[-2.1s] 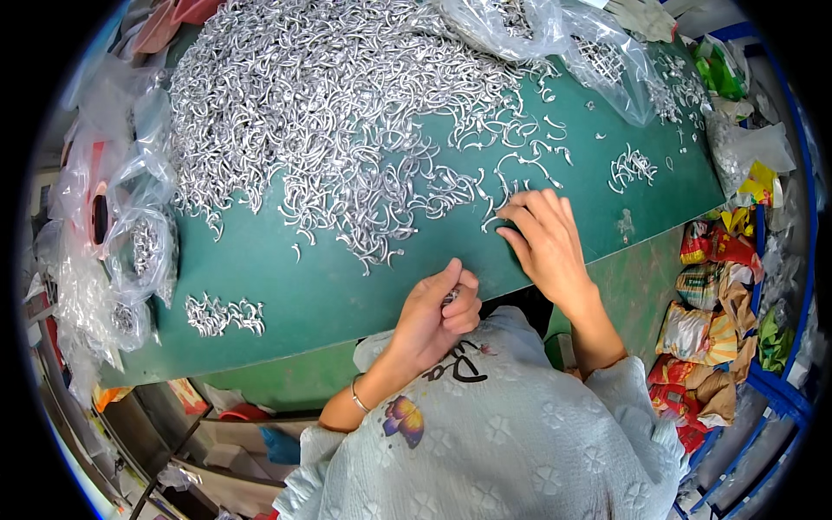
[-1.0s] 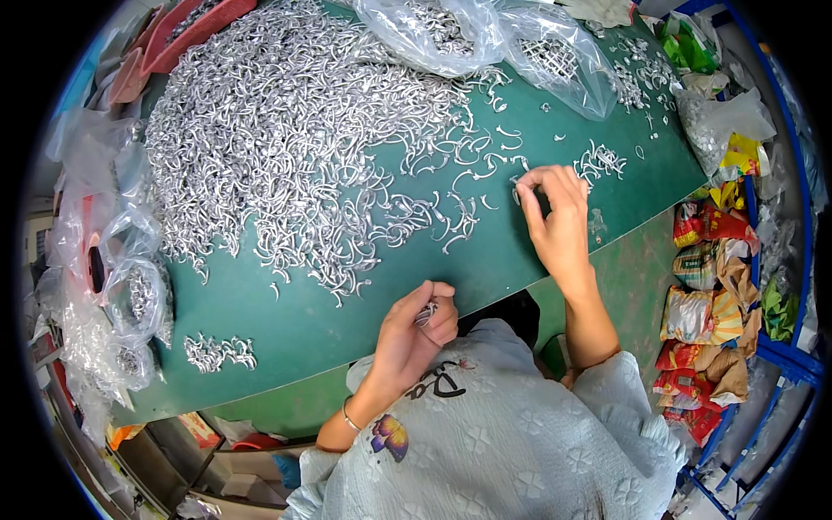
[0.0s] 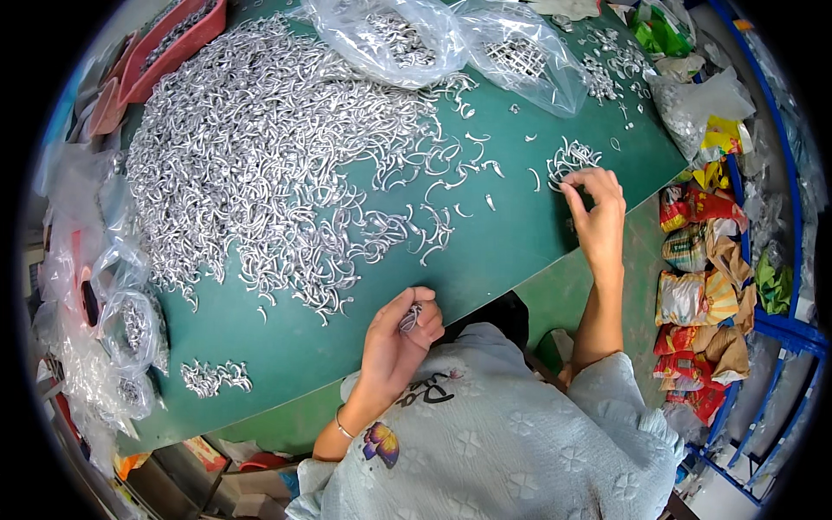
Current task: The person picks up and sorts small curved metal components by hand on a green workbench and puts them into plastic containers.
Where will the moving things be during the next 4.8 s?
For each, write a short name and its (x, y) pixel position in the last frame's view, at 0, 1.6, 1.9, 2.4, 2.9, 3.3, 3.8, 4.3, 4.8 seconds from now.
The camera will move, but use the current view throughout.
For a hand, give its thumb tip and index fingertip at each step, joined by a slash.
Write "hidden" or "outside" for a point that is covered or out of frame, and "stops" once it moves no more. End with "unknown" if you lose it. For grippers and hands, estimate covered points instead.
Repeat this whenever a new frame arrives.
bunch of curved metal pieces: (411, 317) (454, 282) (452, 268) (452, 269) (454, 288) (451, 288) (440, 293) (446, 282) (436, 275)
left hand: (404, 291)/(429, 296) (438, 259)/(468, 255) (442, 241)/(469, 233) (431, 244)/(464, 237) (451, 262)/(475, 257) (447, 263)/(471, 255) (430, 261)/(454, 275) (430, 256)/(461, 254) (412, 245)/(452, 243)
right hand: (562, 189)/(566, 181) (477, 151)/(479, 140) (475, 225)/(475, 210) (477, 240)/(477, 222) (488, 200)/(494, 191) (483, 202)/(486, 194) (441, 193)/(454, 190) (459, 171)/(465, 159) (454, 236)/(456, 228)

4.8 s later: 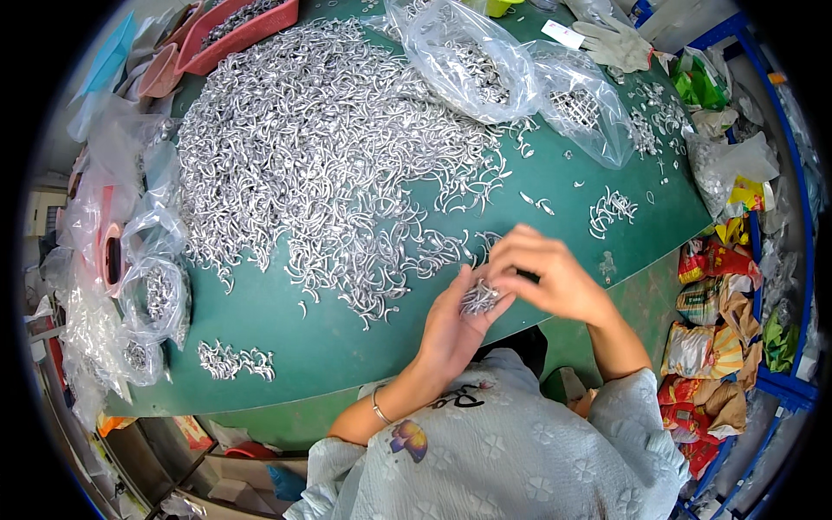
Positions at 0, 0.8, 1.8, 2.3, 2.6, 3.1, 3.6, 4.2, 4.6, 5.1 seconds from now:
bunch of curved metal pieces: (478, 298) (475, 310) (462, 291) (466, 295) (467, 295) (461, 293) (456, 309) (461, 309) (462, 330) (461, 323)
left hand: (460, 266)/(496, 270) (467, 279)/(483, 293) (452, 261)/(476, 253) (454, 265)/(484, 254) (450, 265)/(484, 261) (449, 269)/(475, 257) (445, 280)/(474, 279) (458, 284)/(474, 265) (462, 289)/(487, 296) (453, 288)/(476, 289)
right hand: (502, 264)/(505, 257) (487, 217)/(499, 215) (497, 275)/(501, 267) (500, 240)/(509, 236) (494, 194)/(501, 189) (473, 208)/(475, 196) (465, 199)/(468, 191) (486, 251)/(491, 245) (505, 239)/(504, 225) (518, 243)/(518, 229)

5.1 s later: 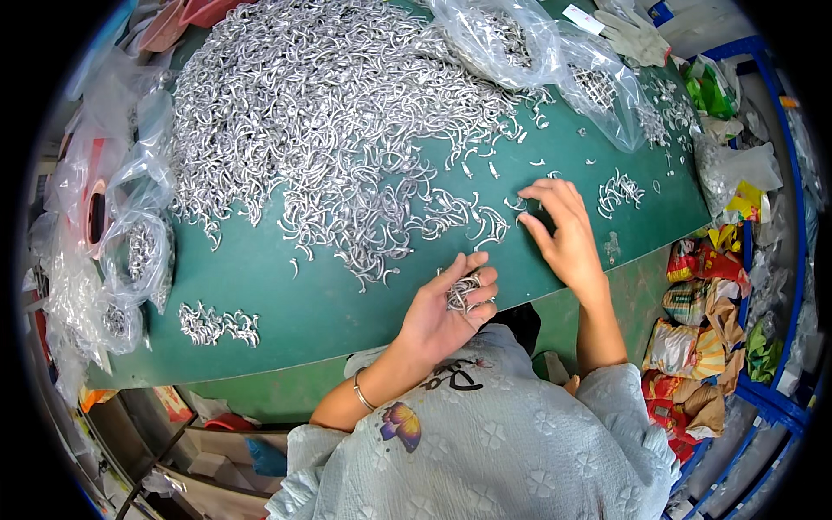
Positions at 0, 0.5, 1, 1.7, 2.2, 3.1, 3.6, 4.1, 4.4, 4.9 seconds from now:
bunch of curved metal pieces: (464, 291) (459, 293) (458, 299) (462, 301) (468, 297) (465, 290) (452, 308) stops
curved metal piece: (515, 205) (518, 191) (522, 189) hidden hidden hidden hidden hidden hidden hidden
curved metal piece: hidden hidden hidden hidden hidden (494, 234) (494, 234) (494, 234) (513, 238) (506, 242)
left hand: (457, 253)/(483, 257) (448, 254)/(479, 253) (456, 271)/(476, 248) (458, 261)/(478, 276) (461, 257)/(491, 262) (452, 254)/(482, 252) (452, 265)/(469, 283) (458, 263)/(477, 272) (451, 264)/(467, 277) (450, 267)/(471, 275)
right hand: (527, 214)/(529, 199) (529, 201)/(538, 188) (545, 196)/(549, 183) (510, 244)/(512, 232) (523, 245)/(520, 239) (500, 284)/(498, 268) (510, 232)/(514, 227) (610, 194)/(616, 191) (520, 232)/(529, 223) (519, 237)/(527, 228)

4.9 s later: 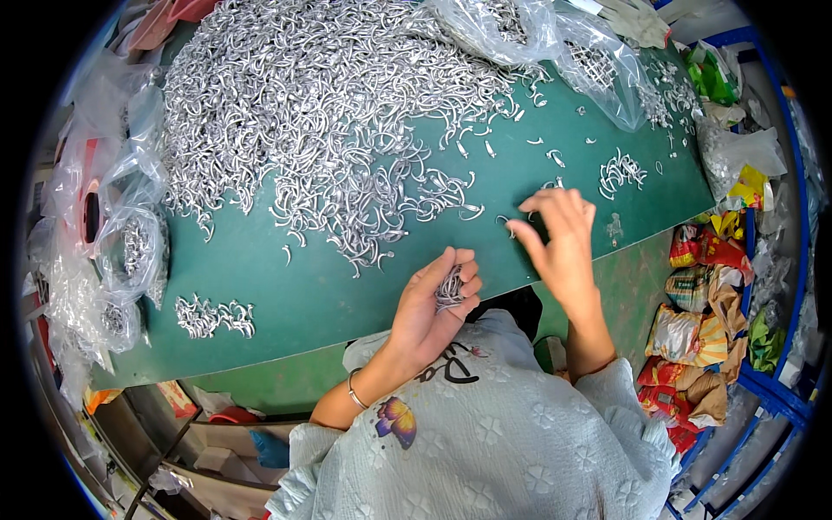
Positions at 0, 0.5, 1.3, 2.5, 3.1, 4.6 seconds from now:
bunch of curved metal pieces: (450, 287) (457, 295) (443, 284) (446, 267) (428, 285) (428, 270)
left hand: (447, 249)/(468, 257) (452, 258)/(479, 266) (439, 256)/(462, 243) (419, 238)/(465, 222) (417, 241)/(436, 260) (401, 237)/(422, 231)
right hand: (518, 218)/(527, 209) (480, 225)/(490, 210) (470, 208)/(473, 197) (473, 248)/(474, 239) (609, 185)/(616, 182) (481, 245)/(461, 225)

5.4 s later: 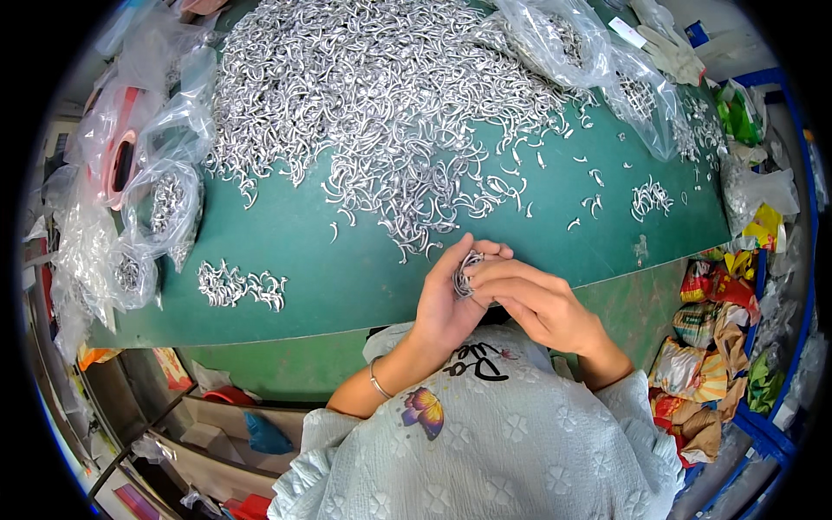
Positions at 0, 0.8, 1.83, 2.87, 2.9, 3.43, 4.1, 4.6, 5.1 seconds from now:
bunch of curved metal pieces: (467, 274) (472, 274) (469, 281) (481, 287) (483, 288) (480, 297) (482, 300) (475, 302) (471, 296)
curved metal piece: hidden hidden hidden (511, 216) (511, 216) (510, 209) (629, 202) hidden hidden
left hand: (462, 238)/(491, 243) (463, 234)/(489, 233) (456, 230)/(483, 251) (479, 242)/(501, 264) (484, 243)/(505, 263) (488, 251)/(501, 279) (489, 256)/(497, 285) (484, 258)/(492, 290) (480, 252)/(487, 283)
right hand: (499, 296)/(480, 287) (501, 244)/(503, 233) (498, 242)/(498, 231) (526, 205)/(528, 189) (521, 206)/(525, 193) (520, 213)/(523, 202) (635, 196)/(638, 190) (534, 197)/(540, 189) (491, 212)/(481, 191)

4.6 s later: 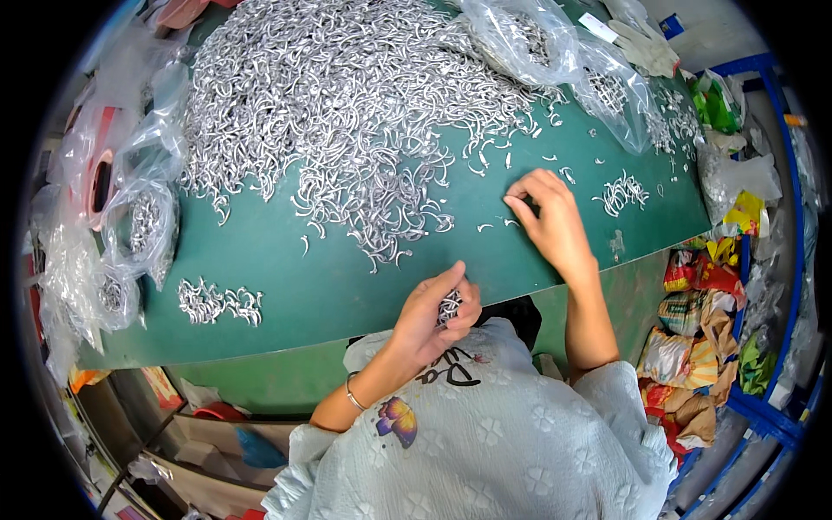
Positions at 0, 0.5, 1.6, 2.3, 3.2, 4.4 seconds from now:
bunch of curved metal pieces: (449, 307) (444, 301) (440, 305) (465, 283) (463, 290) (447, 286)
left hand: (456, 263)/(465, 295) (451, 257)/(460, 287) (446, 259)/(453, 291) (464, 240)/(492, 240) (461, 247)/(485, 264) (434, 243)/(462, 252)
right hand: (505, 198)/(511, 190) (461, 216)/(450, 196) (516, 191)/(522, 184) (506, 172)/(514, 167) (513, 201)/(517, 196) (471, 215)/(483, 211)

